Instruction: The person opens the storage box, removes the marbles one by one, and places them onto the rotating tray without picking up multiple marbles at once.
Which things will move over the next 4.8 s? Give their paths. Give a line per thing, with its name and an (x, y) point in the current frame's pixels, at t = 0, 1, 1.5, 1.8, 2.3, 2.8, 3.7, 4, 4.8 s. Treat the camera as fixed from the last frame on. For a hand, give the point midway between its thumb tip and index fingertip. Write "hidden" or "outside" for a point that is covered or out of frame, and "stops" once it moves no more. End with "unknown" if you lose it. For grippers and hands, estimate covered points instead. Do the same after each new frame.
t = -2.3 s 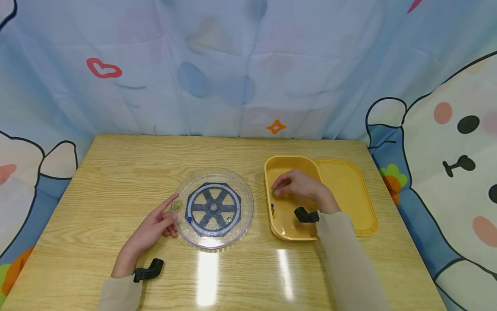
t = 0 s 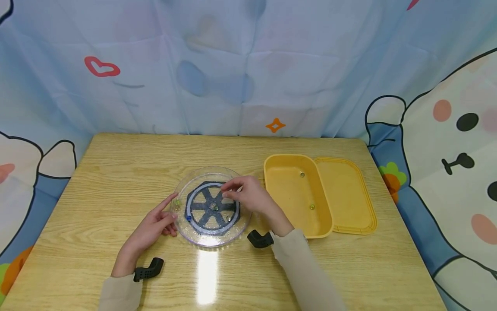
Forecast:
dark blue marble: (272, 205) (272, 205) (272, 205) (272, 205) (272, 204) (272, 201) (269, 184) (260, 183) (226, 195)
right hand: (237, 191) (289, 183) (285, 198) (285, 201) (284, 201) (285, 199) (282, 184) (274, 183) (241, 195)

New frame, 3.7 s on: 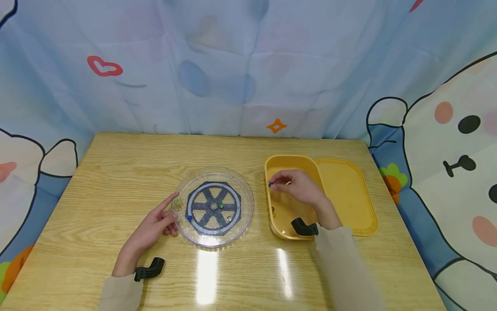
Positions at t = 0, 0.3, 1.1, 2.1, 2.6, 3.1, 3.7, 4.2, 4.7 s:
dark blue marble: (270, 184) (262, 184) (228, 196) (214, 237) stops
right hand: (283, 185) (275, 184) (242, 196) (244, 195) (277, 180) (287, 191) (286, 204) (286, 206) (288, 200)

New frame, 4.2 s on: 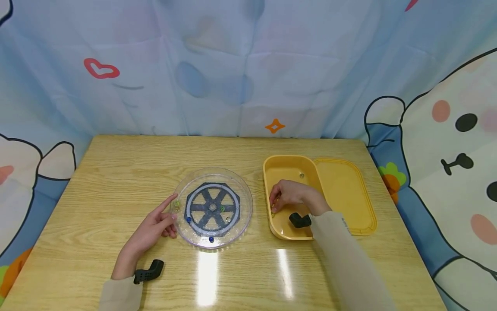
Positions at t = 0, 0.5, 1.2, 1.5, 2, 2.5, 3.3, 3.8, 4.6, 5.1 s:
red-orange glass marble: (273, 208) (273, 203) (273, 189) (265, 190) (245, 196) (224, 199) (216, 208) (195, 220) stops
right hand: (284, 207) (286, 200) (286, 189) (279, 190) (260, 195) (241, 199) (232, 205) (249, 191) (289, 192) (288, 212)

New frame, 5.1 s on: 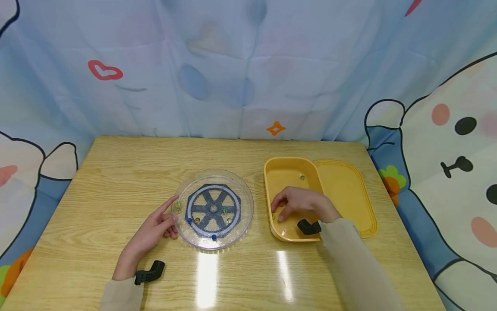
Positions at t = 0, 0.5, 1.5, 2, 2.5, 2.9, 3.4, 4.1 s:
yellow-green glass marble: (274, 217) (274, 216) (275, 208) (275, 197) (254, 196) (225, 204) (213, 211) (209, 240)
right hand: (289, 214) (288, 216) (287, 205) (287, 195) (268, 196) (240, 204) (228, 211) (247, 197)

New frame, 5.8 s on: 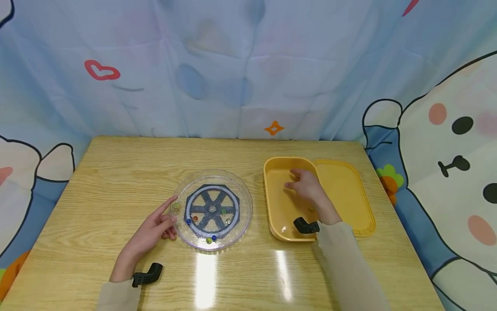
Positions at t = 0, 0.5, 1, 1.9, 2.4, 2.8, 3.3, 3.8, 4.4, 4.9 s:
clear swirled glass marble: (294, 178) (271, 178) (271, 178) (269, 182) (271, 179) (272, 173) (250, 188) (225, 205) (221, 210) (200, 203)
right hand: (301, 176) (294, 177) (283, 180) (281, 181) (284, 177) (284, 172) (262, 186) (240, 205) (237, 210) (265, 196)

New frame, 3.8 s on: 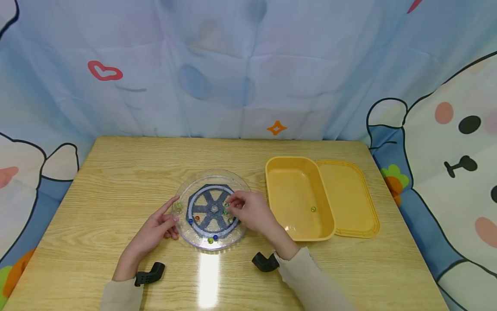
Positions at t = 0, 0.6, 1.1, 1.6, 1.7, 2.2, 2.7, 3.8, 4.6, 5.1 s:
clear swirled glass marble: (227, 205) (223, 210) (202, 202) stops
clear yellowish glass marble: (314, 209) (314, 209) (314, 209) (306, 205) (304, 204) (297, 200) (281, 173) (272, 188) (275, 180) (266, 181)
right hand: (242, 205) (239, 210) (267, 196) (301, 201) (303, 204) (306, 195) (300, 185) (284, 188) (287, 179) (277, 181)

